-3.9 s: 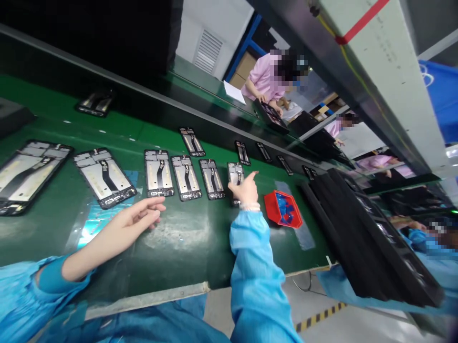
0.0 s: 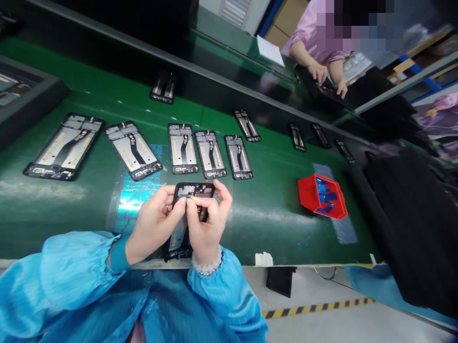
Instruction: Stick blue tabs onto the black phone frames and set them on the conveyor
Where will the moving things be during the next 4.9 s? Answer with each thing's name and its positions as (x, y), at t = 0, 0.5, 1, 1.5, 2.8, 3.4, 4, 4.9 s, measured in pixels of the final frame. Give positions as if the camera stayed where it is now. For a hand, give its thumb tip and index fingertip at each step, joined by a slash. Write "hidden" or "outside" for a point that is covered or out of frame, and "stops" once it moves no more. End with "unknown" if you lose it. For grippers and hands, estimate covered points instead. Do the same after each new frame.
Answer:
black phone frame: (188, 222) (188, 219) (184, 221) (173, 229) (171, 227) (169, 232) stops
left hand: (186, 199)/(185, 192) (182, 197)/(186, 189) (186, 195)/(192, 180) (188, 206)/(199, 186) (184, 206)/(192, 182) (180, 211)/(187, 180) (179, 213)/(186, 182) (183, 210)/(184, 179)
right hand: (192, 201)/(190, 204) (191, 197)/(205, 183) (190, 202)/(202, 186) (189, 209)/(198, 204) (187, 197)/(183, 201) (188, 206)/(187, 195) (187, 209)/(186, 198) (187, 207)/(184, 206)

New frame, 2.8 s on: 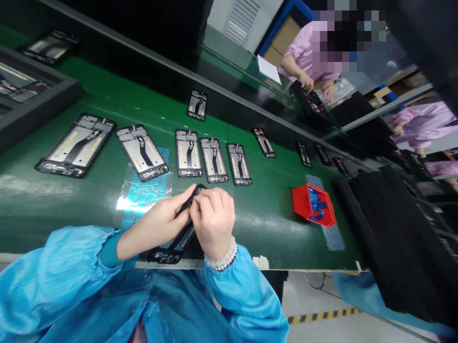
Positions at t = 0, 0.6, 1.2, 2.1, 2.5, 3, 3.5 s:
black phone frame: (179, 227) (177, 232) (174, 235) (176, 233) (183, 224) (186, 220) (189, 221)
left hand: (191, 207)/(198, 186) (187, 212)/(193, 183) (186, 215)/(192, 185) (190, 212)/(190, 182) (193, 207)/(190, 182) (197, 197)/(193, 188) (196, 194)/(198, 190)
right hand: (196, 199)/(191, 202) (195, 208)/(194, 197) (194, 211)/(193, 201) (194, 209)/(191, 208) (208, 208)/(203, 212) (339, 199)/(342, 203) (201, 217)/(195, 208)

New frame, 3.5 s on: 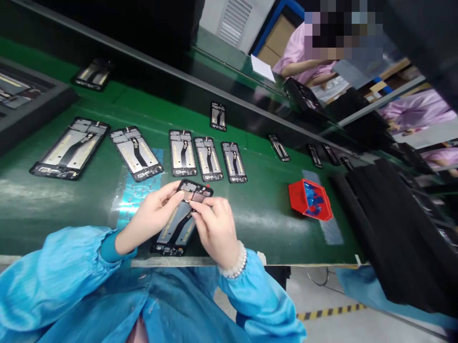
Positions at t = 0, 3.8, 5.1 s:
black phone frame: (182, 218) (260, 137) (260, 137)
black phone frame: (218, 116) (210, 113) (190, 119)
left hand: (188, 192)/(192, 188) (128, 213)/(139, 204) (131, 224)/(134, 213)
right hand: (194, 214)/(189, 206) (212, 117)/(218, 116) (134, 220)/(131, 222)

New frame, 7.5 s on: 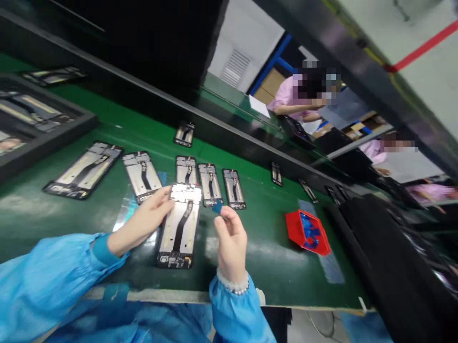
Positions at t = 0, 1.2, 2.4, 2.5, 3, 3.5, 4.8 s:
small blue tab: (218, 207) (189, 215) (189, 219) (189, 220) (188, 220) (186, 217) hidden
right hand: (210, 219)/(215, 211) (197, 215)/(194, 222) (196, 216)/(193, 222) (195, 216)/(192, 223) (194, 217)/(192, 224) (189, 220)/(202, 204) (191, 218)/(187, 209)

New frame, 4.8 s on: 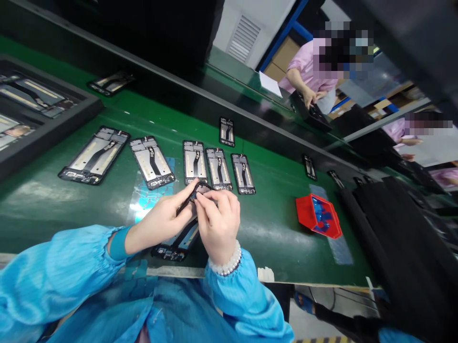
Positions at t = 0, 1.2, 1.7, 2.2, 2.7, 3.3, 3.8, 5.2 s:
black phone frame: (183, 222) (183, 216) (186, 222) (189, 223) (188, 222) (187, 232) (192, 226) (281, 156)
left hand: (193, 203)/(198, 179) (192, 188)/(193, 194) (193, 199)/(193, 199) (192, 203)/(191, 201) (188, 198)/(192, 198) (198, 203)/(201, 190) (191, 189)/(190, 197) (186, 189)/(190, 184)
right hand: (203, 202)/(198, 194) (352, 202)/(355, 218) (200, 214)/(192, 199) (204, 215)/(197, 200) (194, 224)/(188, 207) (204, 212)/(193, 202) (200, 242)/(197, 224) (290, 142)/(291, 144)

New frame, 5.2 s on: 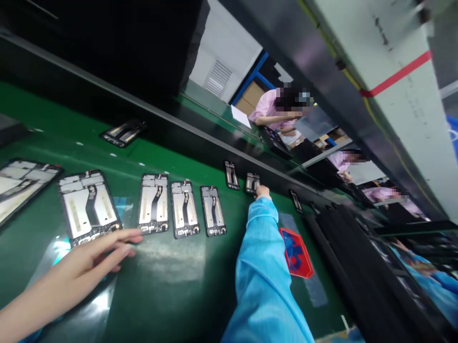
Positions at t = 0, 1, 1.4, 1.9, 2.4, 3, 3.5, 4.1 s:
black phone frame: (253, 183) (259, 192) stops
black phone frame: (231, 175) (170, 291) (172, 299) (172, 299) (172, 299) (172, 299) (149, 311) (134, 327)
small blue tab: hidden hidden hidden outside outside (180, 315) (182, 310) (158, 289)
left hand: (128, 249)/(139, 236) outside/(54, 302) outside outside (114, 339)/(127, 333) (135, 291)/(148, 270) (156, 283)/(161, 244) (153, 295)/(167, 253)
right hand: (257, 174)/(258, 175) (155, 318)/(182, 280) outside outside (129, 340)/(146, 314) (172, 332)/(179, 321) (177, 330)/(179, 323) (169, 287)/(164, 297)

